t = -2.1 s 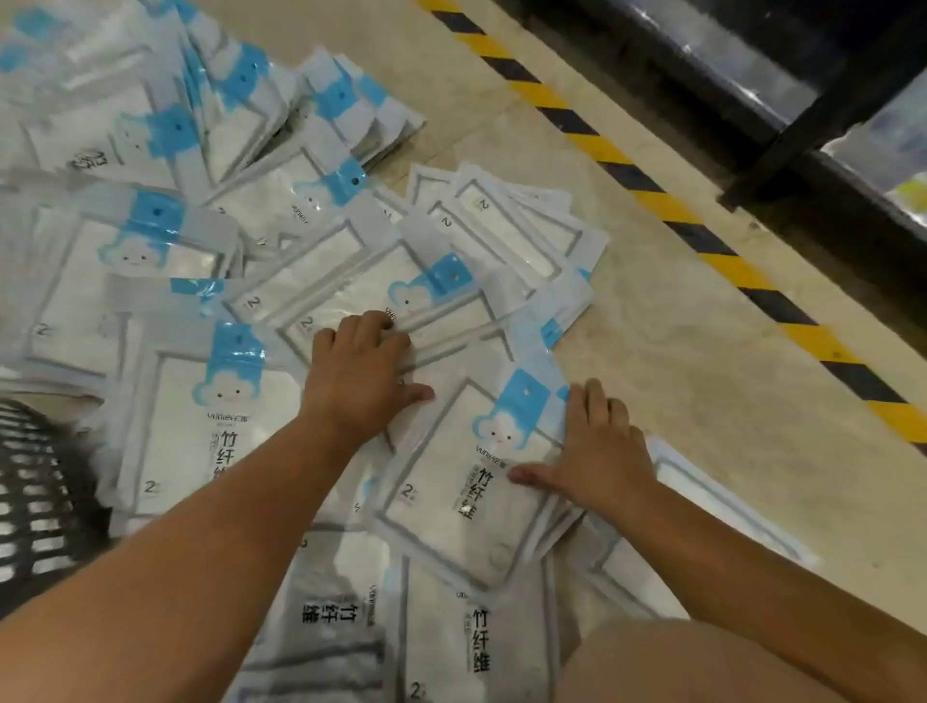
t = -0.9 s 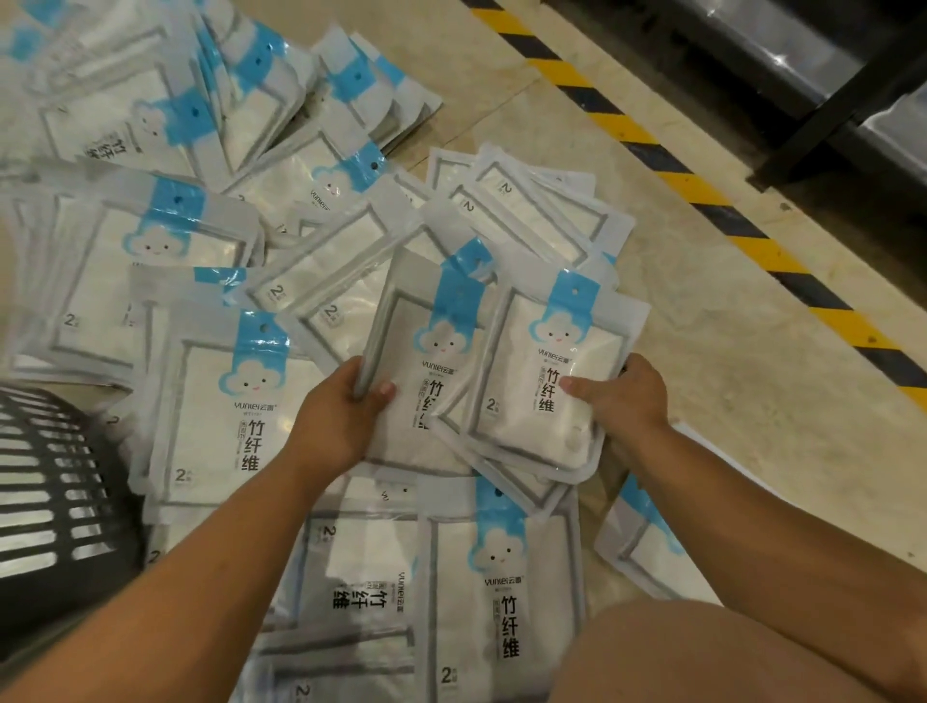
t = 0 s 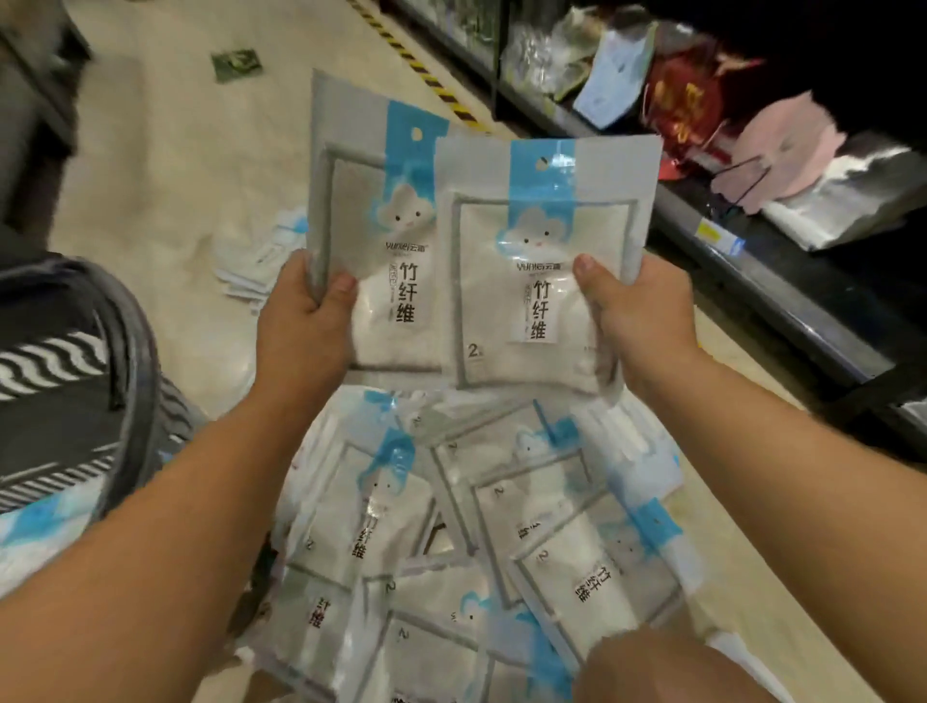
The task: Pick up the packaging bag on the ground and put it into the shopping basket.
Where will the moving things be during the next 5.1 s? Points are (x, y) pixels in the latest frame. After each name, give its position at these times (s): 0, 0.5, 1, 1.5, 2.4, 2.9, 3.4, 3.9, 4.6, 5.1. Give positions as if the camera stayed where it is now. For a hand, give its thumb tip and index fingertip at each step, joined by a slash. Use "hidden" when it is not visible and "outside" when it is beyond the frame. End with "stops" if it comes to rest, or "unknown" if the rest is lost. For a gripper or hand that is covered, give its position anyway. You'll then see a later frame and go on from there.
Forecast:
white and blue packaging bag: (539, 268) (183, 65) outside (14, 506) (158, 536) (151, 532) (144, 530) stops
white and blue packaging bag: (384, 246) outside outside outside outside (12, 595) outside outside stops
left hand: (346, 271)/(345, 278) outside outside outside outside (33, 647)/(59, 526) (1, 653)/(39, 540) outside (156, 236)/(109, 144) (459, 392)/(448, 323)
right hand: (581, 258)/(581, 261) (270, 36)/(291, 60) outside (61, 458)/(120, 448) (196, 490)/(236, 450) (179, 577)/(171, 470) (184, 558)/(156, 468) (69, 446)/(60, 418) (332, 197)/(325, 112) (651, 401)/(657, 341)

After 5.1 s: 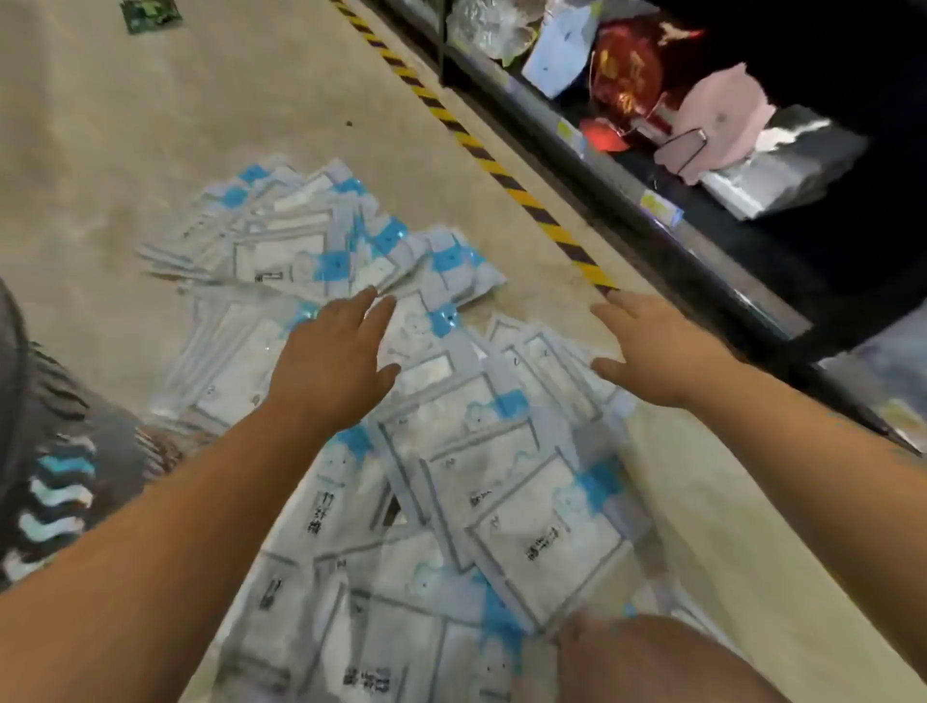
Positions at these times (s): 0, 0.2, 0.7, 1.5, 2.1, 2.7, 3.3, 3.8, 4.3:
white and blue packaging bag: (550, 536) (550, 536) (535, 546) (566, 516) (566, 511) (503, 398) outside outside outside
white and blue packaging bag: (485, 667) (485, 667) (485, 667) (443, 588) (405, 541) (358, 439) outside hidden outside
left hand: (399, 367)/(385, 295) (389, 479)/(385, 415) (431, 619)/(406, 575) (398, 543)/(374, 526) (347, 513)/(323, 490) (345, 391)/(339, 378) outside outside outside
right hand: (591, 368)/(598, 309) (604, 455)/(609, 404) (534, 581)/(565, 490) (572, 554)/(644, 483) (575, 544)/(590, 523) (542, 399)/(538, 373) outside outside outside

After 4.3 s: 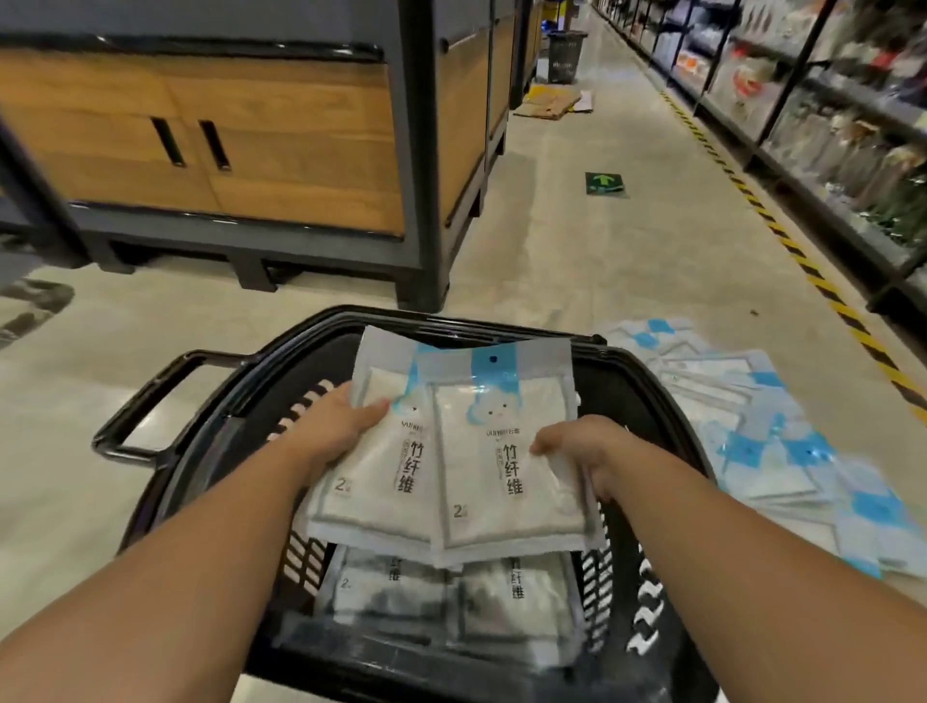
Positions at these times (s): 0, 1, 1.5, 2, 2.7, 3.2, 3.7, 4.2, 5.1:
white and blue packaging bag: (507, 449) (497, 560) (501, 559) (522, 572) stops
white and blue packaging bag: (384, 442) (402, 544) (396, 546) (401, 555) stops
left hand: (393, 399)/(391, 396) (394, 499)/(396, 438) (389, 587)/(419, 497) (408, 490)/(402, 473) (803, 389)/(762, 319) outside outside/(807, 689) outside/(820, 683) outside
right hand: (524, 453)/(537, 448) (480, 563)/(489, 493) (487, 601)/(491, 502) (516, 494)/(514, 480) outside outside outside outside outside

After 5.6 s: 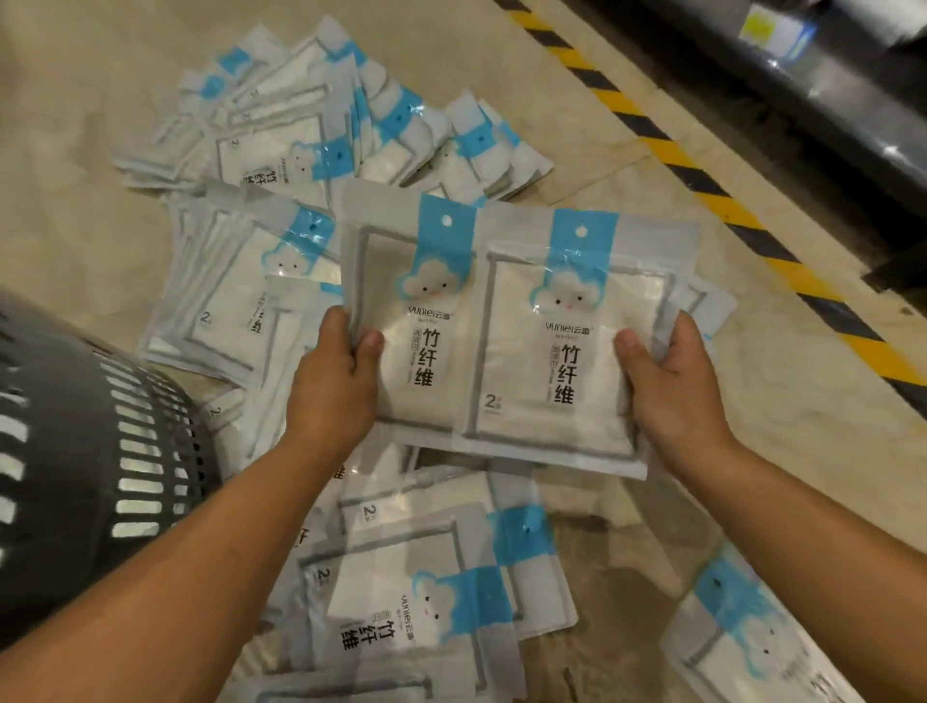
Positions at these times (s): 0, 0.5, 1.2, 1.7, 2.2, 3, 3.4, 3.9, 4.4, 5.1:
white and blue packaging bag: (572, 341) outside hidden outside outside outside (4, 495) outside stops
white and blue packaging bag: (413, 319) outside hidden outside outside outside outside outside outside hidden
left hand: (374, 328)/(360, 331) outside unknown
right hand: (623, 329)/(628, 325) outside unknown

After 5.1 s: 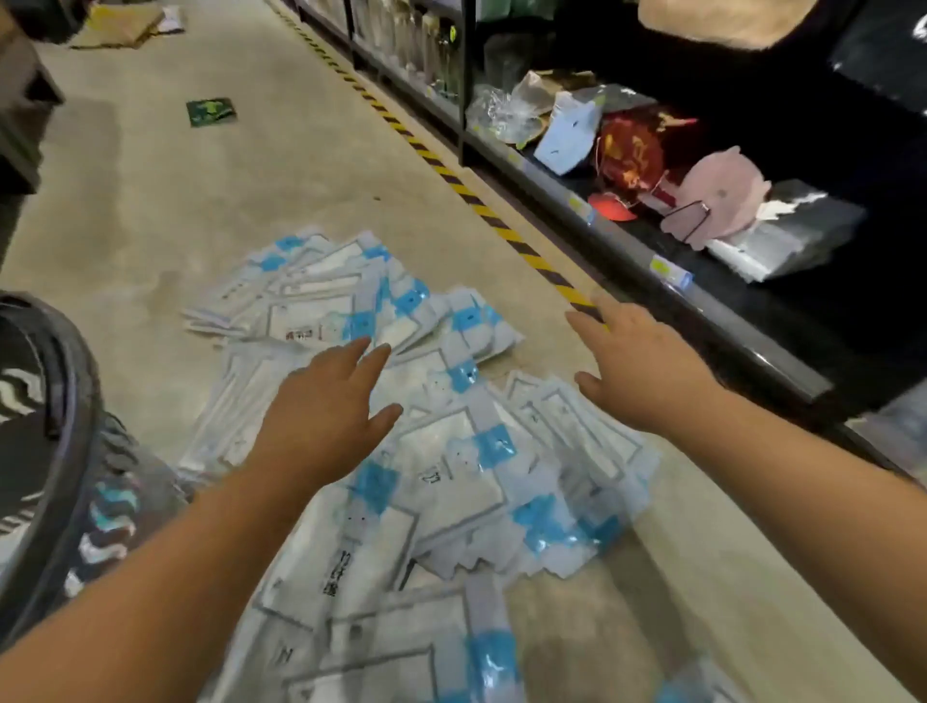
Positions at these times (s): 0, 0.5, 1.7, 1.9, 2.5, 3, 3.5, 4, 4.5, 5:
white and blue packaging bag: (391, 681) (391, 681) (358, 701) (382, 695) (390, 681) (379, 477) outside outside outside outside
white and blue packaging bag: (413, 626) (413, 626) outside outside outside (517, 482) (262, 156) outside outside (32, 599)
left hand: (401, 408)/(383, 343) (349, 662)/(342, 603) (319, 691)/outside (339, 681)/(295, 699) (352, 687)/(336, 655) (343, 479)/(330, 461) outside outside outside outside
right hand: (575, 380)/(571, 314) (540, 637)/(529, 578) (516, 687)/(504, 635) outside/(489, 695) (529, 680)/(537, 672) (539, 430)/(537, 416) (287, 118)/(284, 104) outside outside (103, 533)/(138, 483)

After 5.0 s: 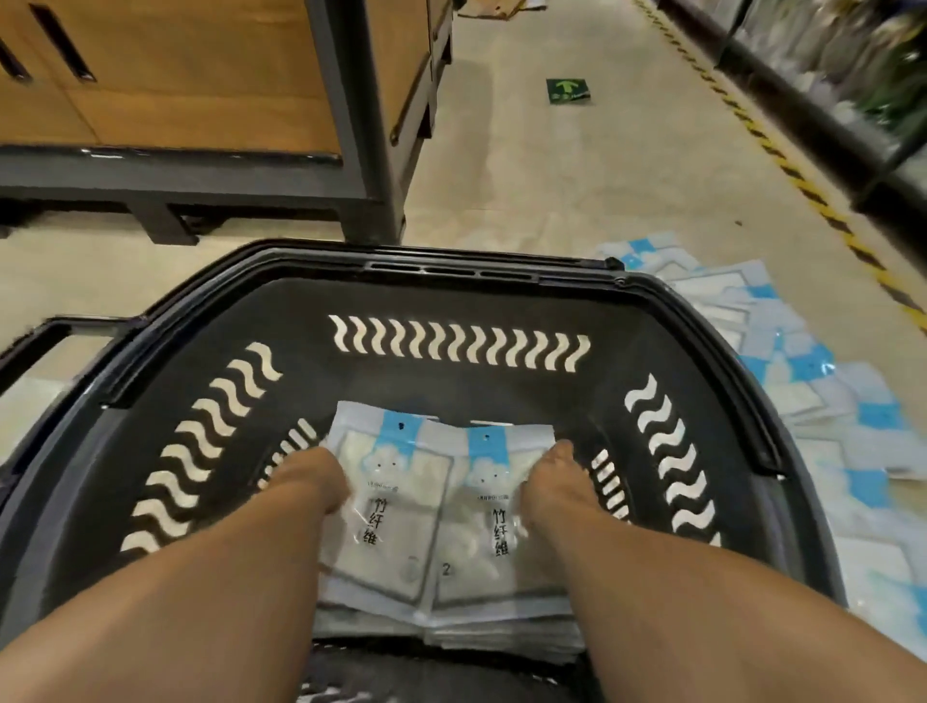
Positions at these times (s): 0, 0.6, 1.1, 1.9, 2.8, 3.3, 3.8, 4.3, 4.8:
white and blue packaging bag: (384, 507) (384, 527) (384, 526) (399, 566) hidden hidden hidden hidden hidden
white and blue packaging bag: (495, 522) (503, 536) (510, 526) (566, 585) hidden hidden hidden hidden hidden
left hand: (335, 483)/(318, 475) (430, 540)/(417, 452) (415, 554)/(409, 456) (469, 348)/(439, 293) outside outside/(755, 693) outside outside outside
right hand: (541, 489)/(564, 454) (472, 536)/(506, 458) (492, 538)/(528, 461) (630, 334)/(615, 265) outside outside outside outside outside

